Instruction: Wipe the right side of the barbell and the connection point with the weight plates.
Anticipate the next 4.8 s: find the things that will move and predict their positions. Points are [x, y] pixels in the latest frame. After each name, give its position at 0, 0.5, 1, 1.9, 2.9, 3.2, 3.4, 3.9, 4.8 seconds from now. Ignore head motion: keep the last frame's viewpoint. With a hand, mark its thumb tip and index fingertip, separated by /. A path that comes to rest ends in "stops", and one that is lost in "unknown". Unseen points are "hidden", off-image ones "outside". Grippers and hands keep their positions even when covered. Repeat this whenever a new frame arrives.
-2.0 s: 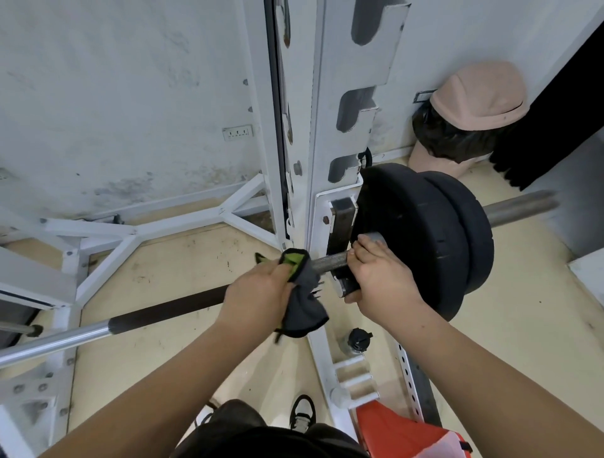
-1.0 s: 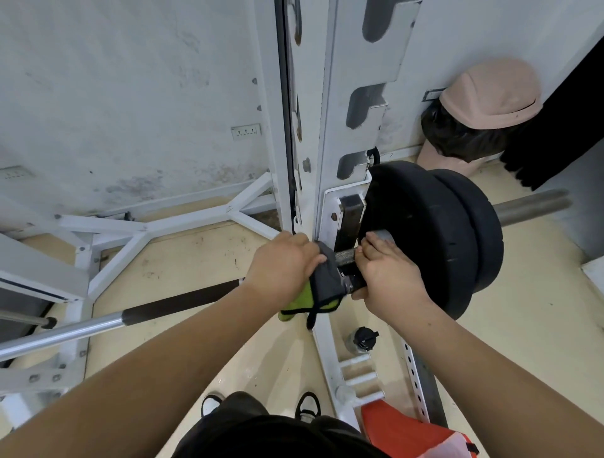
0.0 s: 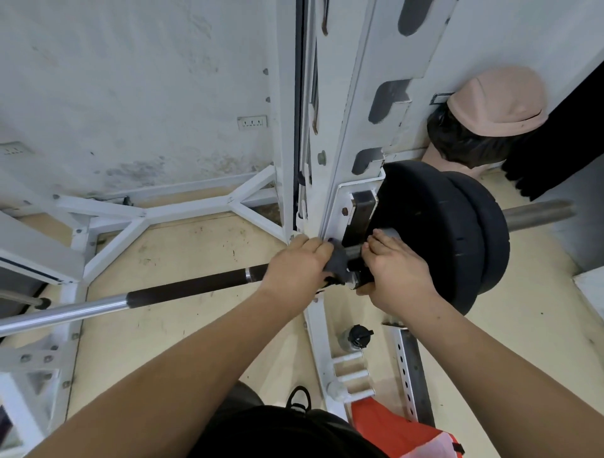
green and grey cleaning cloth: [334, 263] [308, 260] [262, 266] [209, 291] [233, 291] [243, 293] [205, 301] [228, 299] [237, 286]
left hand: [312, 275]/[317, 253] [301, 277]/[318, 246] [269, 277]/[269, 269] [210, 287]/[209, 278] [235, 289]/[239, 276] [238, 293]/[239, 285] [208, 297]/[205, 292] [232, 290]/[236, 285] [243, 264]/[241, 264]
right hand: [353, 286]/[362, 238] [354, 293]/[364, 249] [302, 281]/[302, 274] [294, 264]/[299, 262] [288, 267]/[287, 269] [287, 275]/[287, 273] [289, 272]/[292, 273] [290, 275]/[295, 278] [295, 275]/[296, 281]

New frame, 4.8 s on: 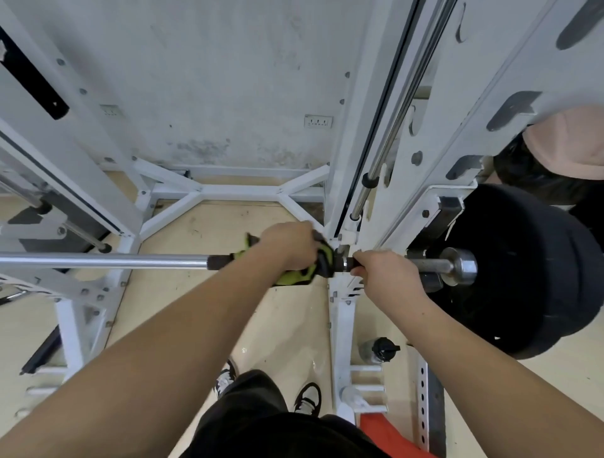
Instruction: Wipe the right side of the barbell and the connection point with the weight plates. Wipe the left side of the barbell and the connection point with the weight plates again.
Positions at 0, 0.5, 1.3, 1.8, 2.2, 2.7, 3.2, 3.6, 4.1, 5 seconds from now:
green and grey cleaning cloth: [304, 263] [212, 254] [235, 248] [229, 261] [192, 260] [243, 258] [184, 253] [192, 252] [138, 249] outside
left hand: [314, 244]/[310, 244] [267, 246]/[258, 246] [277, 268]/[285, 240] [273, 274]/[283, 237] [230, 273]/[243, 245] [247, 282]/[257, 242] [174, 274]/[194, 239] [182, 274]/[195, 243] [119, 265]/[144, 242] outside
right hand: [360, 265]/[362, 270] [346, 265]/[349, 261] [304, 256]/[303, 258] [319, 259]/[318, 255] [316, 257]/[313, 257] [315, 257]/[315, 258] [294, 263]/[305, 256] [225, 256]/[240, 256] [153, 250]/[152, 236] outside

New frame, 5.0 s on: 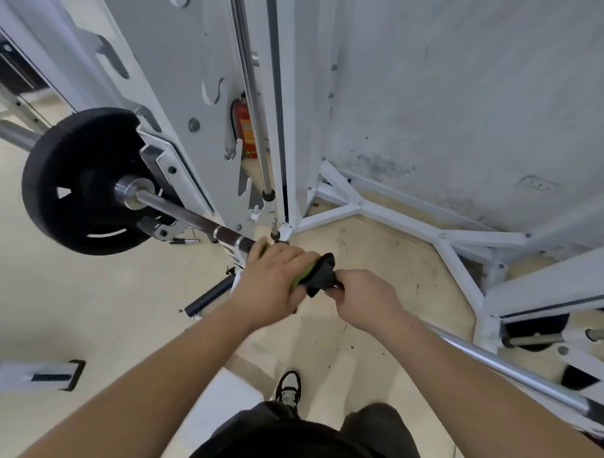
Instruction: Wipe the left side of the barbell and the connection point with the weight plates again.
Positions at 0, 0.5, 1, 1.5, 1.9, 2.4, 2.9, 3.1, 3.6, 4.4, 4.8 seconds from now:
green and grey cleaning cloth: [316, 274] [299, 266] [286, 257] [297, 262] [283, 253] [302, 270] [296, 328] [247, 286] [300, 310] [285, 312] [258, 268]
left hand: [292, 285]/[306, 258] [272, 272]/[294, 243] [287, 266]/[291, 258] [307, 302]/[321, 285] [301, 292]/[311, 277] [291, 286]/[306, 270] [263, 303]/[265, 291] [222, 259]/[225, 252] [260, 266]/[262, 259] [243, 256]/[251, 255] [285, 285]/[302, 269]
right hand: [330, 285]/[335, 291] [331, 284]/[333, 289] [331, 285]/[331, 289] [333, 288]/[339, 289] [330, 288]/[335, 290] [331, 289]/[334, 294] [310, 285]/[313, 281] [286, 266]/[288, 269] [291, 264]/[290, 265] [290, 268]/[291, 257] [334, 286]/[332, 290]

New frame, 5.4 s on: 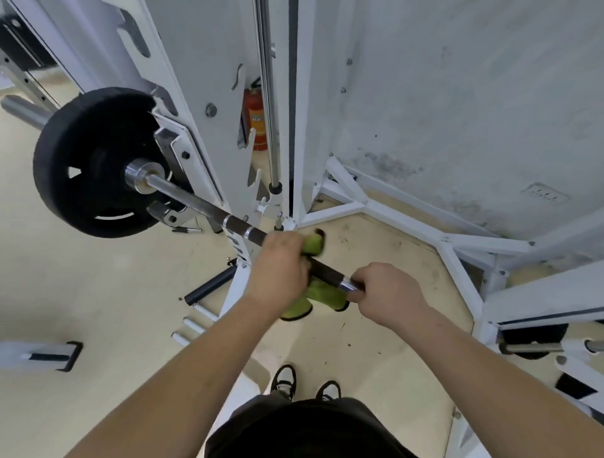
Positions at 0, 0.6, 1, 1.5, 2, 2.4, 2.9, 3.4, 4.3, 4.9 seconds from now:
green and grey cleaning cloth: [311, 281] [325, 266] [282, 259] [295, 298] [270, 267] [295, 298] [304, 278] [306, 284] [239, 223] [224, 227]
left hand: [294, 260]/[301, 253] [310, 277]/[322, 267] [281, 251]/[293, 245] [300, 263]/[307, 263] [281, 258]/[291, 256] [306, 269]/[313, 267] [312, 277]/[320, 273] [297, 275]/[312, 266] [232, 244]/[249, 230] [197, 223]/[209, 209]
right hand: [358, 289]/[357, 293] [349, 288]/[359, 295] [348, 290]/[347, 292] [348, 298]/[346, 293] [342, 293]/[344, 288] [344, 294]/[345, 293] [344, 294]/[346, 289] [336, 295]/[343, 289] [262, 240]/[267, 240] [259, 239]/[265, 239]

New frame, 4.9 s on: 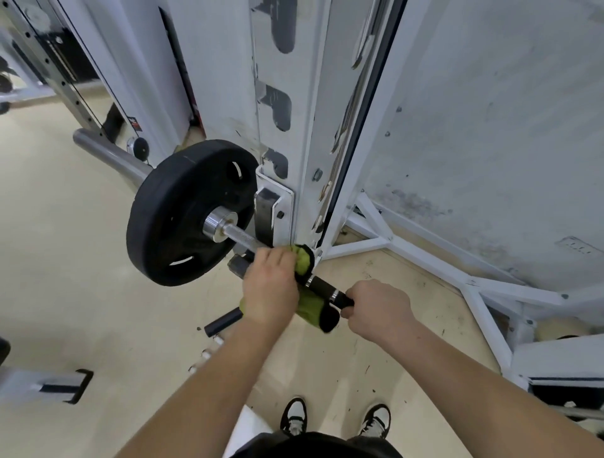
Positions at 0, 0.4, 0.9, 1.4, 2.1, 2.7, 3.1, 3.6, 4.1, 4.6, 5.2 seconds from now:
green and grey cleaning cloth: [307, 288] [268, 280] [260, 265] [246, 269] [260, 265] [276, 278] [305, 290] [304, 291] [310, 289] [309, 276] [329, 300]
left hand: [280, 282]/[291, 267] [244, 242]/[247, 244] [257, 248]/[243, 246] [235, 238]/[234, 232] [255, 248]/[242, 226] [258, 264]/[258, 254] [288, 279]/[293, 271] [288, 260]/[293, 258] [304, 316]/[316, 296] [296, 275]/[302, 270] [315, 301]/[322, 294]
right hand: [347, 305]/[351, 304] [303, 290]/[312, 283] [309, 279]/[309, 277] [311, 279]/[311, 278] [312, 278]/[312, 279] [314, 279]/[311, 280] [328, 293]/[339, 292] [345, 309]/[349, 311] [348, 312]/[348, 314] [345, 317]/[350, 312] [344, 318]/[343, 315]

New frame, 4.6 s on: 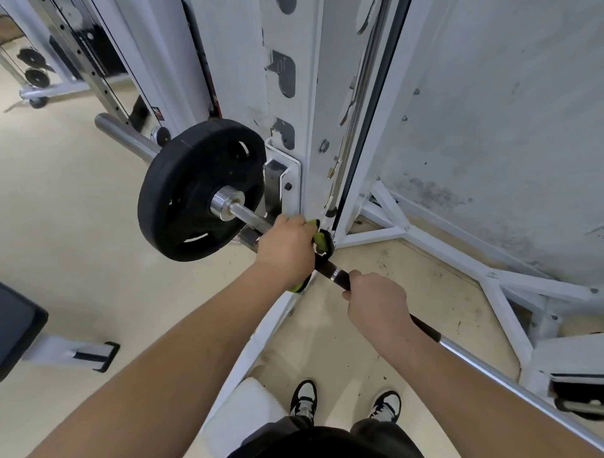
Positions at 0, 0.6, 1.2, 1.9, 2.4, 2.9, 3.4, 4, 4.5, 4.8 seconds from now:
green and grey cleaning cloth: [315, 247] [334, 271] [302, 242] [405, 296] [429, 339] [514, 393] [456, 344] [407, 314] [357, 294] [412, 346]
left hand: [303, 246]/[309, 242] [320, 271]/[328, 265] [292, 260]/[304, 248] [406, 321]/[415, 314] [408, 314]/[424, 301] [494, 345]/[505, 331] [483, 354]/[446, 299] [417, 304]/[399, 304] [373, 292]/[357, 298] [414, 331]/[395, 329]
right hand: [349, 288]/[354, 284] [348, 289]/[348, 287] [350, 289]/[349, 290] [435, 328]/[438, 308] [488, 357]/[475, 334] [551, 374]/[523, 342] [495, 344]/[487, 340] [452, 346]/[452, 352] [460, 346]/[458, 354] [454, 344]/[458, 353]

